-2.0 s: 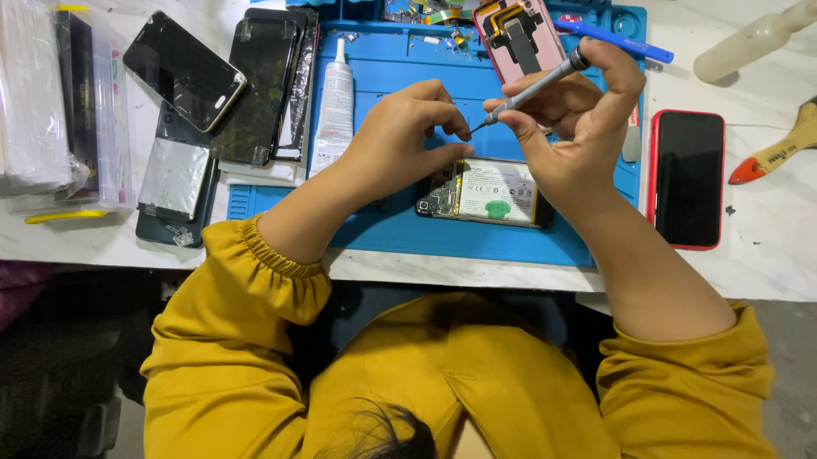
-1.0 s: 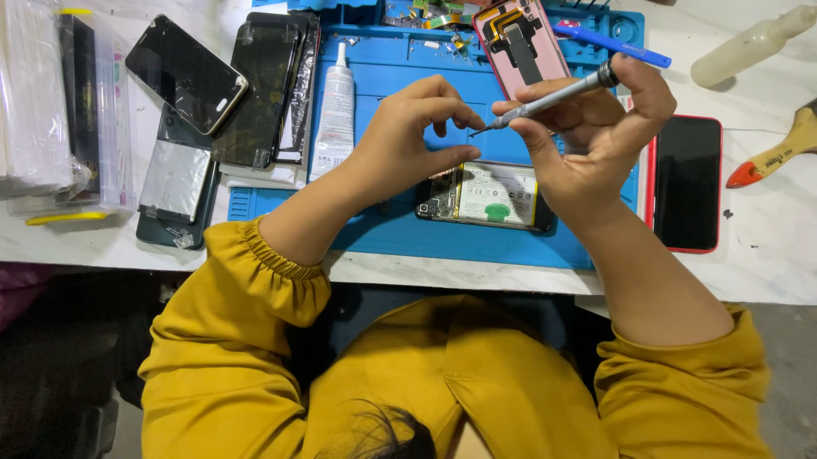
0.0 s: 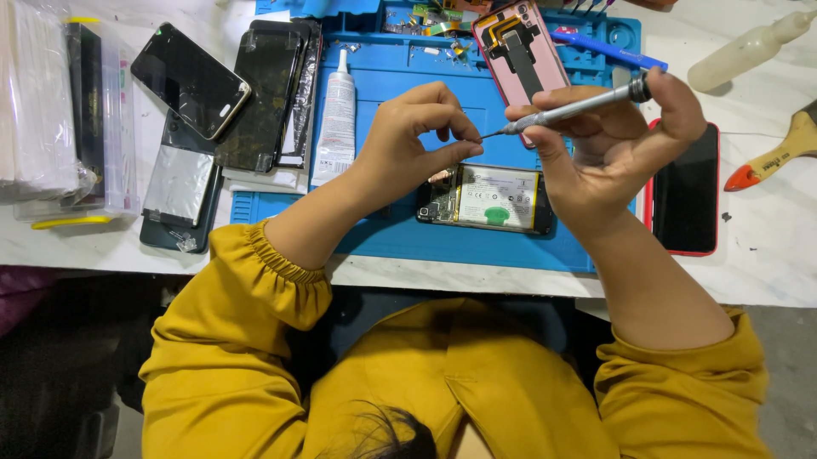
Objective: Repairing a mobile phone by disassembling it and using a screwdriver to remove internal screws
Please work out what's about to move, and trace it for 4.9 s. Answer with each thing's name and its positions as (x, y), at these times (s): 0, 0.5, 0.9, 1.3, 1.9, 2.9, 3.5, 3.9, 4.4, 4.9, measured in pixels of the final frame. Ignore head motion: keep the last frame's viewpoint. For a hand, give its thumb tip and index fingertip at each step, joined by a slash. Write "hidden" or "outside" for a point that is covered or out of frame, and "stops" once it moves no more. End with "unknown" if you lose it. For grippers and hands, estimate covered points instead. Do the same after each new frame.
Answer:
silver precision screwdriver: (569, 110) (554, 126) (544, 135) (546, 141) (536, 129) (482, 134) (477, 139) (460, 161) (468, 149) (467, 147)
left hand: (483, 150)/(478, 141) (482, 150)/(472, 146) (483, 152)/(471, 148) (486, 153)/(470, 146) (469, 161)/(462, 142) (435, 197)/(435, 200) (435, 198)/(436, 199) (433, 197)/(430, 197) (438, 195)/(437, 198) (433, 117)/(439, 109)
right hand: (532, 127)/(637, 85) (518, 143)/(608, 116) (509, 150)/(594, 130) (511, 154)/(597, 141) (509, 142)/(590, 118) (468, 149)/(495, 100) (468, 152)/(485, 112) (451, 166)/(464, 154) (454, 161)/(466, 130) (454, 159)/(475, 140)

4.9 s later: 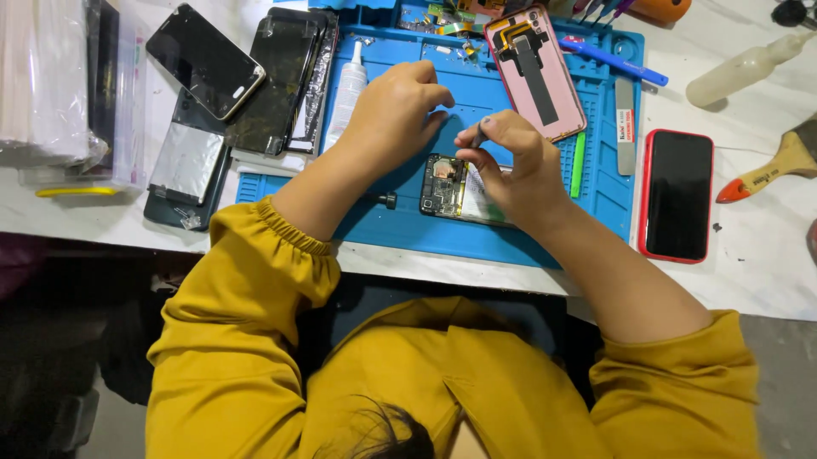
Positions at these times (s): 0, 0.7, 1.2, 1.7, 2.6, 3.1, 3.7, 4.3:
silver precision screwdriver: (476, 139) (469, 138) (519, 114) (567, 130) (575, 148) (573, 130) (477, 185) (458, 185)
left hand: (442, 112)/(448, 105) (457, 115)/(445, 118) (463, 111)/(460, 106) (479, 127)/(485, 115) (486, 150)/(493, 134) (485, 150)/(495, 132) (456, 198)/(443, 179) (454, 197)/(440, 181)
right hand: (461, 151)/(485, 130) (464, 152)/(478, 129) (486, 131)/(537, 90) (527, 135)/(621, 130) (533, 154)/(641, 154) (532, 144)/(635, 123) (452, 202)/(482, 173) (444, 199)/(459, 171)

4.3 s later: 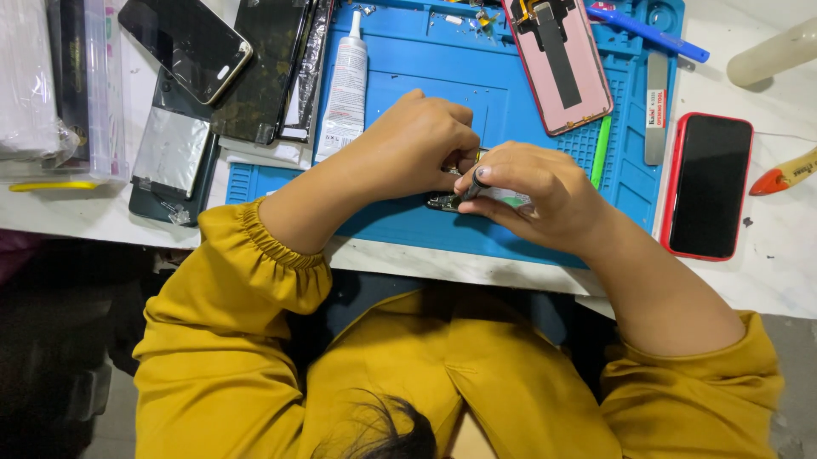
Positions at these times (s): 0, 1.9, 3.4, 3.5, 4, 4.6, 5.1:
silver precision screwdriver: (472, 187) (563, 90) (553, 89) (553, 90) (583, 93) (589, 102) (589, 102)
left hand: (465, 190)/(450, 172) (454, 103)/(453, 94) (469, 109)/(472, 95) (470, 108)/(471, 101) (485, 101)/(484, 102) stops
right hand: (456, 200)/(475, 174) (554, 81)/(636, 52) (535, 89)/(591, 68) (534, 91)/(590, 70) (562, 94)/(635, 82) (568, 107)/(642, 91) (565, 105)/(641, 91)

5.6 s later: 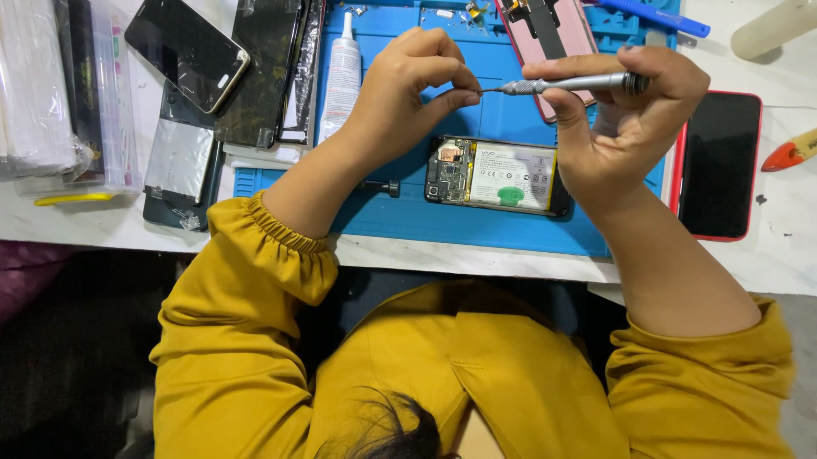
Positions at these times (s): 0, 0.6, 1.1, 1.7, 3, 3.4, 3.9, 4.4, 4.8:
silver precision screwdriver: (569, 85) (567, 89) (544, 124) (484, 168) (480, 170) (556, 95) (582, 79) (585, 97) (586, 109)
left hand: (482, 94)/(477, 93) (483, 96)/(477, 91) (469, 158)/(462, 139) (464, 178)/(452, 156) (461, 176)/(452, 158) (472, 180)/(484, 163) (488, 150)/(491, 136) (487, 138)/(480, 131) (486, 146)/(479, 133)
right hand: (550, 91)/(622, 68) (544, 93)/(617, 72) (526, 136)/(596, 90) (470, 186)/(490, 147) (468, 189)/(484, 153) (547, 99)/(619, 53) (572, 80)/(651, 37) (580, 100)/(659, 73) (573, 114)/(661, 89)

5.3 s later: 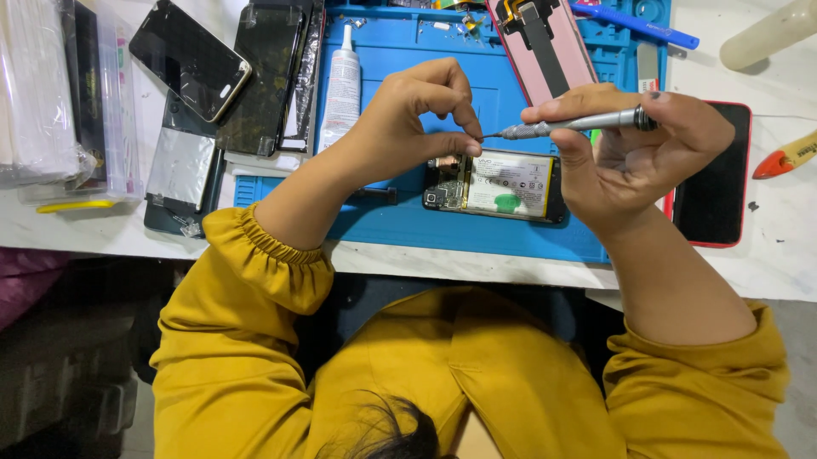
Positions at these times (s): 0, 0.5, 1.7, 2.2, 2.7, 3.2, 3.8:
silver precision screwdriver: (574, 125) (521, 165) (476, 184) (475, 184) (469, 188) (454, 189) (460, 199)
left hand: (485, 152)/(478, 142) (471, 172)/(467, 151) (471, 181)/(456, 163) (470, 182)/(456, 163) (473, 182)/(456, 160) (458, 133)/(446, 118) (434, 98)/(439, 90)
right hand: (563, 135)/(644, 109) (509, 179)/(555, 134) (464, 198)/(476, 169) (463, 198)/(473, 171) (461, 203)/(469, 175) (466, 208)/(456, 188) (454, 218)/(468, 193)

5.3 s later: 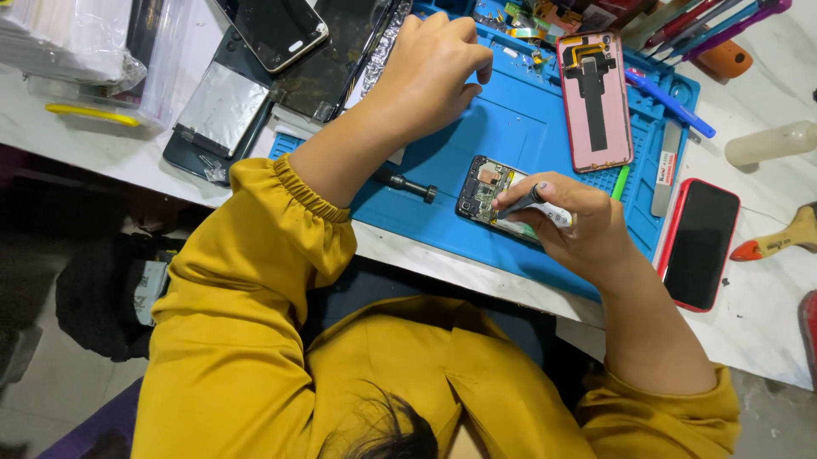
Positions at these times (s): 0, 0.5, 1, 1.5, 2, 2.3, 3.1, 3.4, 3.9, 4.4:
silver precision screwdriver: (521, 203) (526, 206) (597, 136) (577, 126) (588, 127) (585, 126) (587, 137) (599, 136) (611, 145) (580, 173)
left hand: (474, 89)/(480, 79) (474, 94)/(481, 82) (479, 104)/(486, 92) (481, 121)/(489, 112) (483, 122)/(491, 110) (490, 119)/(494, 112) (498, 126)/(508, 123) (511, 126)/(516, 120) (519, 134)/(525, 129) (506, 163)/(520, 140)
right hand: (512, 214)/(550, 185) (502, 224)/(543, 189) (583, 136)/(621, 134) (579, 125)/(586, 131) (598, 116)/(598, 117) (592, 118)/(590, 119) (598, 131)/(602, 128) (619, 134)/(623, 132) (593, 144)/(640, 136) (555, 181)/(613, 150)

